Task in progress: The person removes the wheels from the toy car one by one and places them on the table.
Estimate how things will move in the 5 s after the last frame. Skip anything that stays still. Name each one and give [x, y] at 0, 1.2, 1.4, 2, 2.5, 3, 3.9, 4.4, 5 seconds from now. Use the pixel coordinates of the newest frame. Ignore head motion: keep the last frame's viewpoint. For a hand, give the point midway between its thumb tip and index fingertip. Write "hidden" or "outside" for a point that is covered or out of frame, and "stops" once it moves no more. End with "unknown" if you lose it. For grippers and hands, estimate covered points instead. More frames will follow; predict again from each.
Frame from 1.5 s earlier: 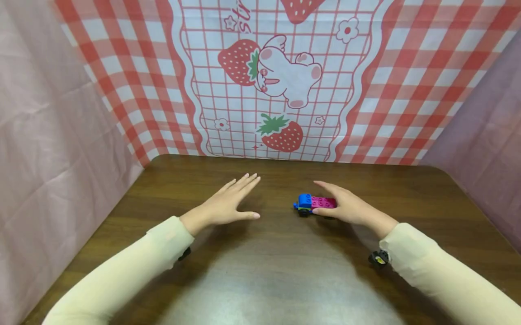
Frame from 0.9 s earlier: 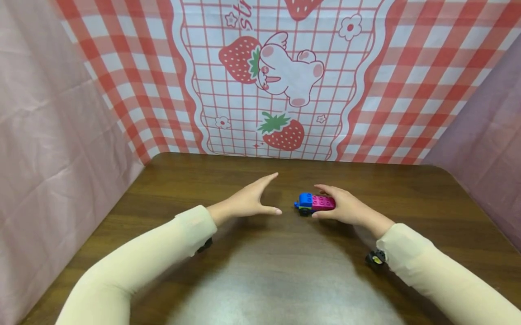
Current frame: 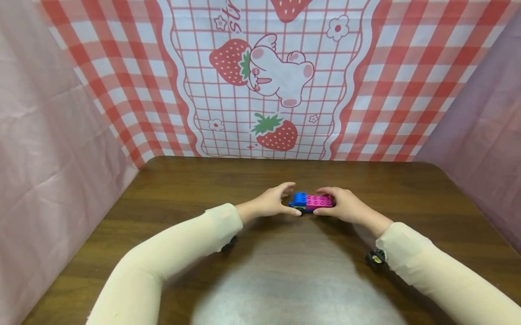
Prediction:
blue and pink toy car: [312, 202] [309, 199] [308, 198] [303, 193] [298, 195] [292, 196] [289, 197] stops
black toy wheel: [299, 211] [296, 208] [295, 206] [287, 197] [282, 196] [273, 194] stops
black toy wheel: hidden hidden hidden [311, 209] [305, 213] [296, 214] [292, 216] stops
left hand: [303, 197] [304, 196] [303, 194] [298, 183] [296, 183] [290, 182] [276, 197] [276, 202] [279, 200]
right hand: [318, 201] [311, 201] [310, 199] [304, 194] [299, 197] [289, 196] [288, 199] stops

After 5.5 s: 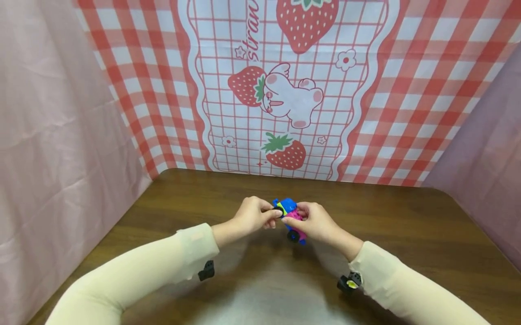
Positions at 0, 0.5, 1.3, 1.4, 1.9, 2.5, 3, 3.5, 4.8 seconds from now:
blue and pink toy car: [292, 217] [288, 213] [294, 207] [295, 206] [300, 206] stops
black toy wheel: [279, 211] [272, 207] [270, 202] [270, 202] [265, 196] [264, 195] [267, 197] stops
black toy wheel: [293, 236] [287, 232] [295, 226] [296, 225] [300, 223] [303, 221] [303, 222] [301, 223] [298, 224]
left hand: [285, 214] [280, 211] [274, 206] [273, 205] [268, 199] [267, 194] [270, 194] [265, 194] [261, 194]
right hand: [291, 218] [288, 215] [295, 208] [296, 209] [302, 208] [305, 205] [306, 206] [305, 206] [304, 211]

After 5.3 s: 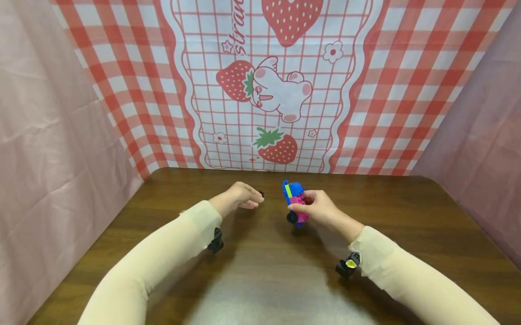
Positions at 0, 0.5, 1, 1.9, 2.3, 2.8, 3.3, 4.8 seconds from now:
black toy wheel: [291, 217] [290, 214] [289, 212] [290, 211] [288, 209] [290, 212] [287, 211] [272, 202]
left hand: [268, 198] [291, 212] [295, 217] [294, 217] [293, 214] [294, 216] [290, 210] [276, 198]

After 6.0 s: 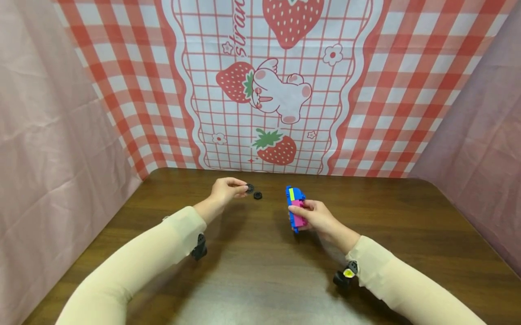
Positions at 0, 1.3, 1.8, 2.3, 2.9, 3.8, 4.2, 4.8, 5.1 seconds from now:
blue and pink toy car: [296, 206] [298, 203] [298, 205] [300, 205] [301, 202] [296, 197] [293, 197] stops
left hand: [253, 185] [248, 190] [248, 192] [247, 190] [239, 180] [267, 185] [278, 186] [286, 195] [286, 195]

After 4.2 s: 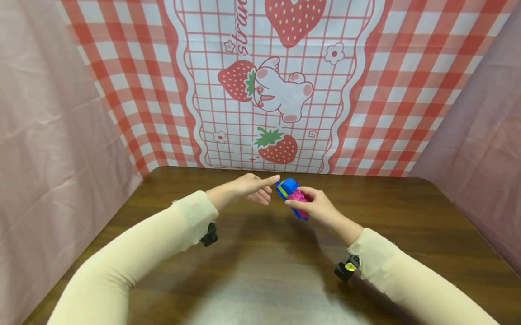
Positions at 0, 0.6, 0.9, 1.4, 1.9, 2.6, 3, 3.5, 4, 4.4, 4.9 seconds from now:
blue and pink toy car: [295, 196] [291, 196] [291, 195] [290, 193] [287, 191] [289, 192] [291, 194] [291, 196] [295, 201] [291, 206] [289, 211]
black toy wheel: hidden hidden hidden [301, 187] [298, 182] [295, 178] [295, 178] [292, 180] [287, 184] [281, 193] [278, 198]
left hand: [279, 185] [288, 193] [287, 194] [284, 191] [281, 191] [285, 200] [290, 204] [290, 207] [287, 199] [284, 193] [282, 198]
right hand: [293, 197] [291, 199] [292, 198] [299, 191] [297, 190] [300, 184] [299, 184] [296, 185] [296, 189] [290, 193] [286, 197]

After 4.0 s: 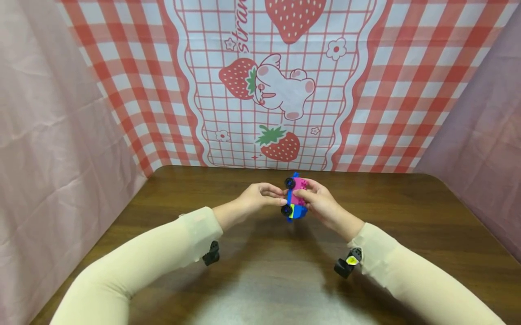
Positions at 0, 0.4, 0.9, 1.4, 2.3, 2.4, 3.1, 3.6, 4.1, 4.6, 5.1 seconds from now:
blue and pink toy car: [297, 199] [293, 204] [292, 209] [290, 212] [291, 214] [289, 214] [290, 214] [286, 213] [289, 206] [292, 208] [295, 205]
black toy wheel: [290, 182] [283, 191] [280, 196] [279, 199] [279, 200] [279, 200] [280, 201] [281, 193] [270, 185] [261, 184] [249, 182]
left hand: [289, 197] [286, 191] [284, 196] [282, 198] [282, 199] [282, 199] [282, 200] [284, 192] [274, 184] [265, 180] [253, 180]
right hand: [298, 187] [292, 191] [288, 196] [286, 200] [288, 201] [288, 201] [290, 200] [284, 197] [288, 193] [291, 193] [296, 193]

